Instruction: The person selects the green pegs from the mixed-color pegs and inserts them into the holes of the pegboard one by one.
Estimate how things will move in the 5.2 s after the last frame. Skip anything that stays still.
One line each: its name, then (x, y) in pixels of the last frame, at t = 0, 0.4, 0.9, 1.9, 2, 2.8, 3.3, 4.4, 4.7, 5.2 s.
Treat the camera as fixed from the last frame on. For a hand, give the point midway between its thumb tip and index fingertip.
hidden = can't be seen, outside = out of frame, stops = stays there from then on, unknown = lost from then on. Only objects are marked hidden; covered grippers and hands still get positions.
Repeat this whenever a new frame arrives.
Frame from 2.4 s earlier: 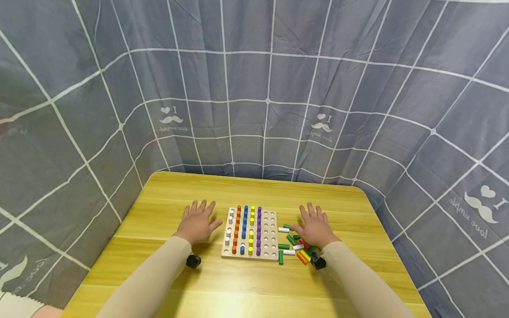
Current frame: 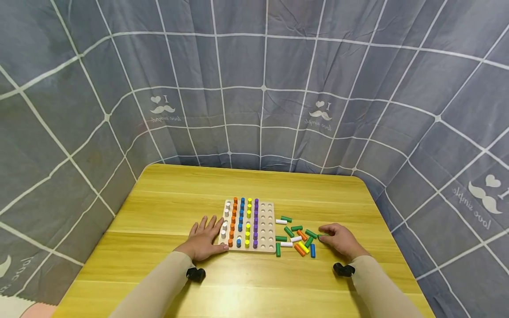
green peg: (322, 236) (324, 235) (326, 230) (289, 206) (286, 206) (268, 202) (266, 203) stops
right hand: (316, 235) (319, 238) (321, 233) (286, 208) (283, 207) (266, 201) (264, 203) (258, 205) (259, 205) (269, 199)

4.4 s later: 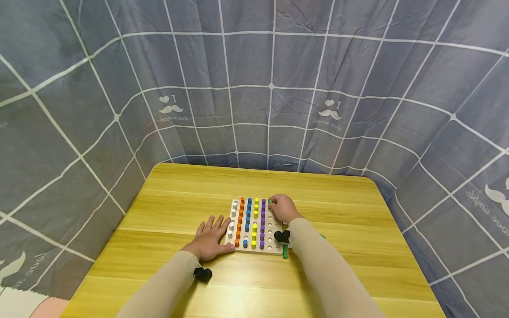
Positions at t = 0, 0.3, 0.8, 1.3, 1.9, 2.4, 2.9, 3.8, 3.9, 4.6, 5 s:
green peg: (294, 220) (294, 220) (294, 220) (294, 220) (294, 220) (294, 220) (294, 219) (294, 219) (295, 218) (293, 208) (288, 205)
right hand: (265, 205) (266, 205) (276, 199) (293, 210) (293, 222) (294, 223) (294, 224) (295, 222) (295, 221) (293, 210) (290, 206)

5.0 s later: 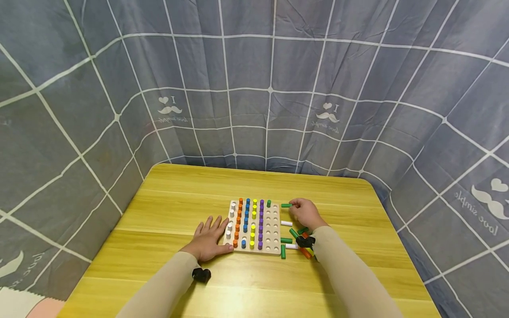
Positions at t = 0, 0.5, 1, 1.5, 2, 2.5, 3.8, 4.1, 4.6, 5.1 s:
green peg: (286, 206) (282, 205) (279, 205) stops
right hand: (288, 207) (282, 206) (279, 206) (277, 205) (276, 205) (272, 206) (271, 206) (273, 203) (294, 205) (310, 227)

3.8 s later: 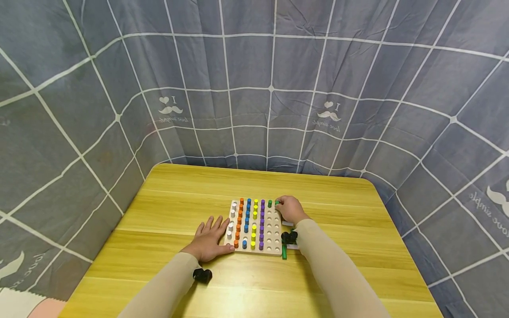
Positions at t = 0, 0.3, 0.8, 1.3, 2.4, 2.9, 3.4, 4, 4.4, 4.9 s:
green peg: hidden hidden hidden (319, 238) (319, 238) (319, 238) (319, 237) (319, 237) (320, 232) (315, 221)
right hand: (272, 206) (274, 203) (296, 205) (311, 226) (319, 242) (318, 242) (319, 242) (319, 241) (321, 235) (316, 225)

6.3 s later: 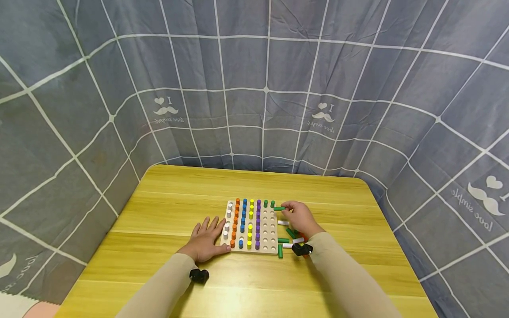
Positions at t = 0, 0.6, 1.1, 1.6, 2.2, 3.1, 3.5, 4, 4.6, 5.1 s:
green peg: (279, 208) (273, 209) (270, 210) (268, 210) stops
right hand: (279, 210) (272, 211) (269, 211) (267, 212) (266, 212) (265, 211) (262, 213) (262, 213) (261, 213) (260, 209)

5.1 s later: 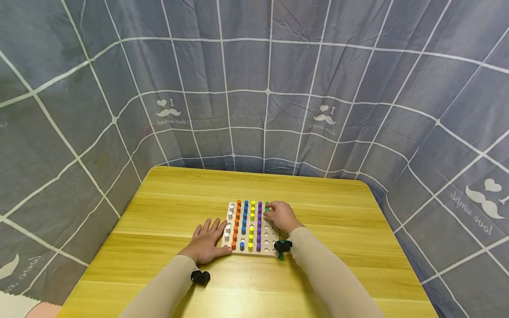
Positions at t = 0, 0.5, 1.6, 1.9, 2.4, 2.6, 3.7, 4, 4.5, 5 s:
right hand: (261, 211) (270, 208) (300, 227) (303, 230) stops

